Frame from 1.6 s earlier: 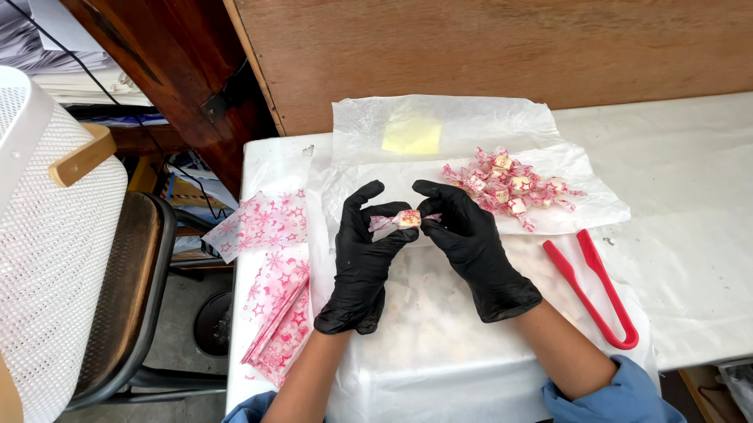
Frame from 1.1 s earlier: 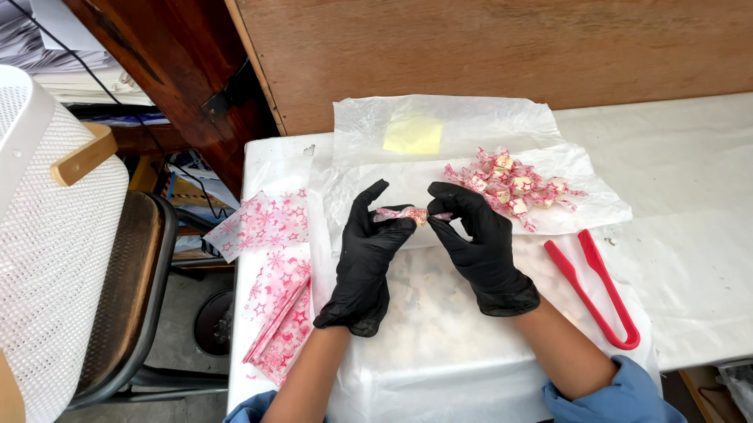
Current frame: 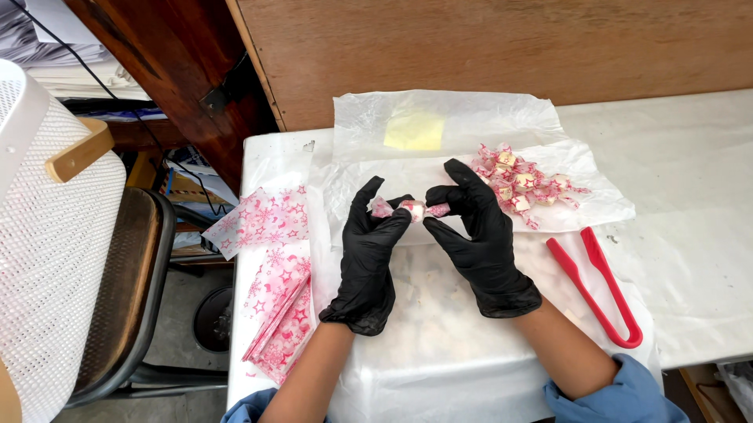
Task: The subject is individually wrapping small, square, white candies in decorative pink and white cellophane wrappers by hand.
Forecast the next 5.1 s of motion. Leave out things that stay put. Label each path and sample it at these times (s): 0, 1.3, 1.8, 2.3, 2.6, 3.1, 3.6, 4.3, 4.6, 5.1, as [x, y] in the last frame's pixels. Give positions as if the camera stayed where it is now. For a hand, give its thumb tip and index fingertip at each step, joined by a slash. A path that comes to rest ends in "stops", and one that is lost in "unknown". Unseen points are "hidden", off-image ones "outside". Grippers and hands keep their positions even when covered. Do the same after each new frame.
white candy in twisted pink wrapper: [413, 210] [402, 225] [408, 218] [406, 215] [407, 221] [411, 214] [411, 221] [402, 204] [411, 212] [445, 196]
left hand: [409, 224]/[389, 190] [428, 230]/[412, 199] [418, 212]/[415, 204] [420, 220]/[408, 204] [419, 217]/[407, 204] [418, 217]/[408, 199] [410, 222]/[399, 202] [410, 209]/[400, 192] [422, 228]/[407, 202] [402, 209]/[390, 183]
right hand: [420, 223]/[451, 168] [416, 228]/[418, 214] [422, 222]/[425, 210] [415, 220]/[422, 208] [423, 216]/[425, 211] [421, 216]/[426, 206] [421, 227]/[423, 216] [411, 221]/[421, 200] [431, 209]/[434, 209] [449, 204]/[460, 176]

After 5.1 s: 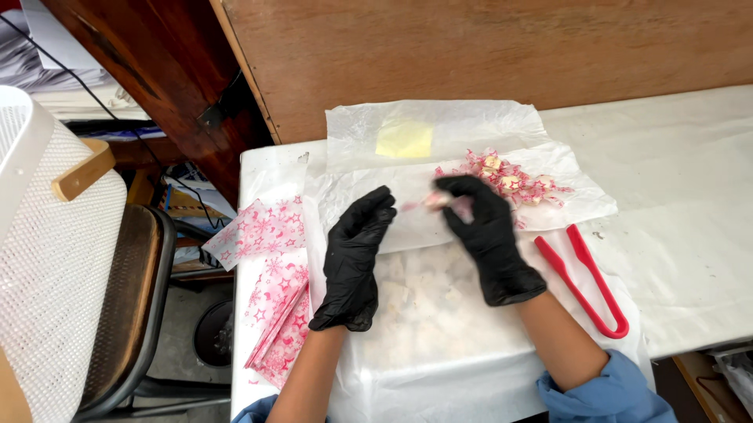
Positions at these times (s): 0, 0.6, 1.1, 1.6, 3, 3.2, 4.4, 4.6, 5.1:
white candy in twisted pink wrapper: [435, 201] [421, 176] hidden hidden hidden hidden hidden hidden hidden
pink star-patterned cellophane wrapper: hidden hidden hidden hidden [355, 245] [411, 232] [406, 215] [397, 204] [398, 203]
small square white candy: hidden hidden hidden hidden hidden hidden [431, 217] [405, 193] [410, 198]
left hand: [395, 214]/[382, 191] [283, 223]/[291, 215] [251, 215]/[255, 206] [219, 219]/[224, 203] [309, 198]/[344, 187] [401, 217]/[394, 207] [393, 203]/[381, 205] [396, 184]/[374, 194] [397, 191]/[379, 201]
right hand: [439, 209]/[448, 181] [411, 177]/[415, 159] [374, 182]/[382, 177] [303, 295]/[298, 283] [368, 209]/[373, 211] [418, 199]/[425, 194] [430, 229]/[426, 207] [402, 205]/[406, 174] [412, 211]/[422, 190]

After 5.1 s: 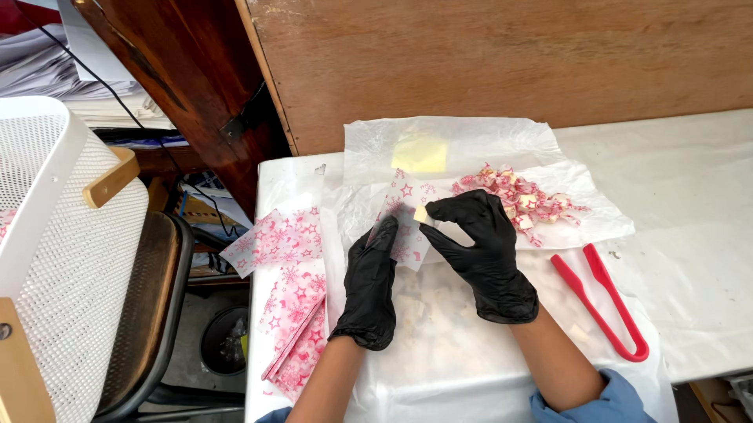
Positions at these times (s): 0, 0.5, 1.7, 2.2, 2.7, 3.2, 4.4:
pink star-patterned cellophane wrapper: [408, 219] [411, 218] [407, 207] [424, 236] [426, 245] [421, 252] [411, 218]
small square white candy: [421, 215] [414, 221] [394, 215] [420, 239] [419, 240] [422, 244] [404, 220]
left hand: [408, 208]/[389, 215] [409, 223]/[394, 224] [413, 223]/[395, 211] [419, 242]/[413, 234] [390, 251]/[411, 230] [409, 241]/[412, 227] [407, 218]/[399, 209]
right hand: [423, 227]/[433, 208] [416, 234]/[427, 209] [402, 248]/[410, 222] [423, 235]/[426, 198] [421, 254]/[424, 230] [423, 251]/[427, 232] [424, 230]/[425, 207]

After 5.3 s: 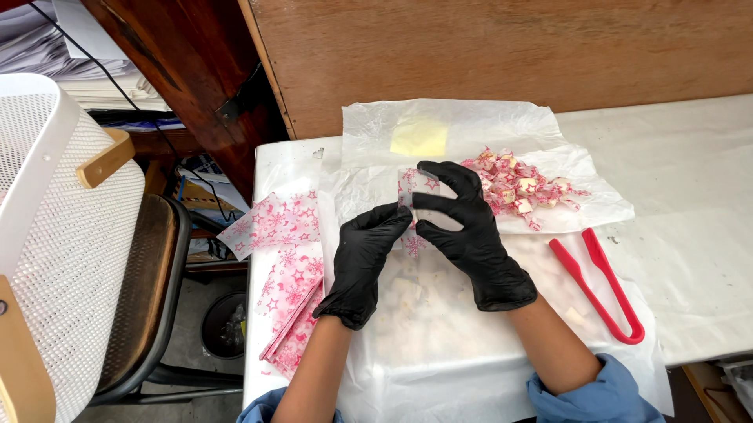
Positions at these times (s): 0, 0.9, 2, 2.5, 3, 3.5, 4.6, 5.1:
pink star-patterned cellophane wrapper: [413, 210] [414, 201] [415, 204] [402, 202] [399, 202] [404, 205] [426, 193] [410, 202]
left hand: [390, 224]/[400, 204] [415, 207]/[401, 196] [417, 212]/[400, 197] [406, 217]/[404, 201] [405, 218]/[399, 201] [403, 214]/[397, 197] [386, 207]/[400, 193] [408, 207]/[397, 189]
right hand: [411, 222]/[410, 196] [431, 199]/[446, 148] [416, 209]/[431, 188] [422, 221]/[421, 200] [423, 212]/[420, 190] [414, 214]/[413, 209] [416, 216]/[432, 194] [418, 218]/[424, 200]

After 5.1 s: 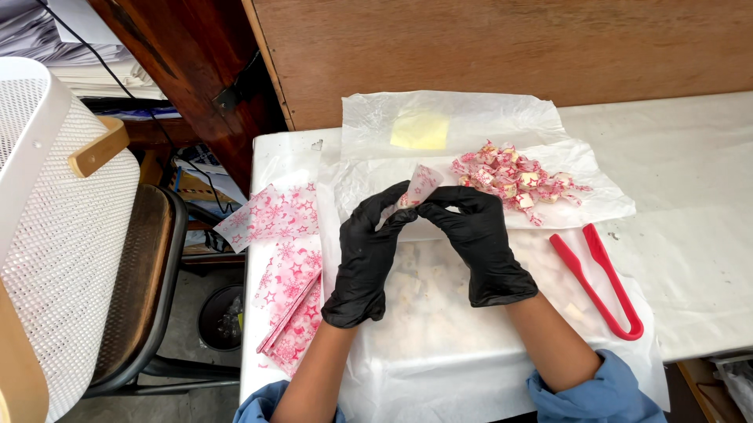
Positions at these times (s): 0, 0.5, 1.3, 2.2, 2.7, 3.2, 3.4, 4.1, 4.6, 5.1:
pink star-patterned cellophane wrapper: [412, 196] [425, 203] [416, 206] [412, 200] [409, 201] [401, 198] [403, 196] [388, 190] [401, 197] [390, 192]
small square white candy: [407, 201] [408, 203] [410, 207] [404, 202] [403, 202] [402, 199] [407, 200] [390, 186] [403, 194] [392, 189]
left hand: [411, 202]/[399, 183] [415, 217]/[401, 188] [434, 221]/[406, 188] [410, 212]/[400, 188] [394, 199]/[394, 187] [408, 206]/[410, 193] [398, 208]/[395, 199] [389, 203]/[382, 197] [408, 208]/[404, 191] [395, 202]/[381, 180]
right hand: [420, 212]/[426, 194] [408, 212]/[414, 205] [418, 210]/[432, 168] [434, 197]/[444, 182] [427, 212]/[441, 189] [441, 188]/[446, 177] [412, 212]/[416, 188] [427, 198]/[432, 186] [431, 202]/[435, 189] [430, 199]/[427, 193]

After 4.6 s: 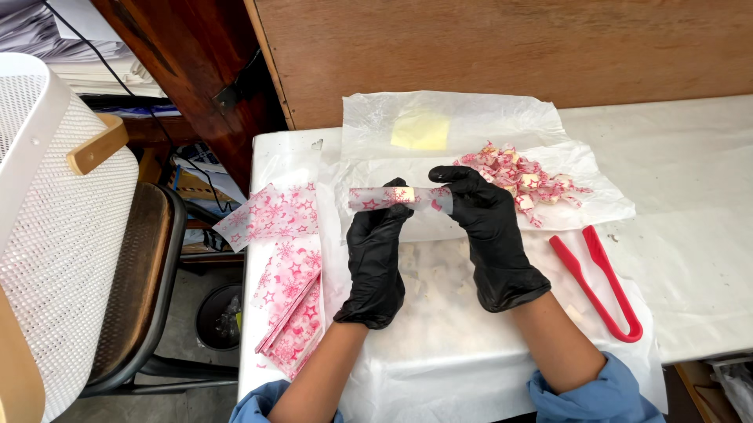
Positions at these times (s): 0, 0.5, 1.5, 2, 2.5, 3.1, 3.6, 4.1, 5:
pink star-patterned cellophane wrapper: [401, 197] [390, 192] [409, 197] [408, 200] [415, 201] [410, 221] stops
small square white candy: [404, 194] [392, 189] [414, 202] [412, 204] [410, 206] [409, 220] stops
left hand: [408, 208]/[404, 191] [396, 202]/[381, 179] [416, 209]/[410, 190] [410, 215]/[396, 194] [436, 225]/[413, 189] [424, 229]/[414, 206] [423, 229]/[414, 204] [430, 235]/[422, 211] [414, 231]/[407, 205]
right hand: [431, 203]/[435, 189] [430, 199]/[428, 193] [419, 205]/[428, 192] [422, 218]/[422, 213] [418, 212]/[426, 198] [422, 227]/[428, 213] [426, 221]/[430, 207] [428, 221]/[431, 210] [423, 223]/[423, 209]

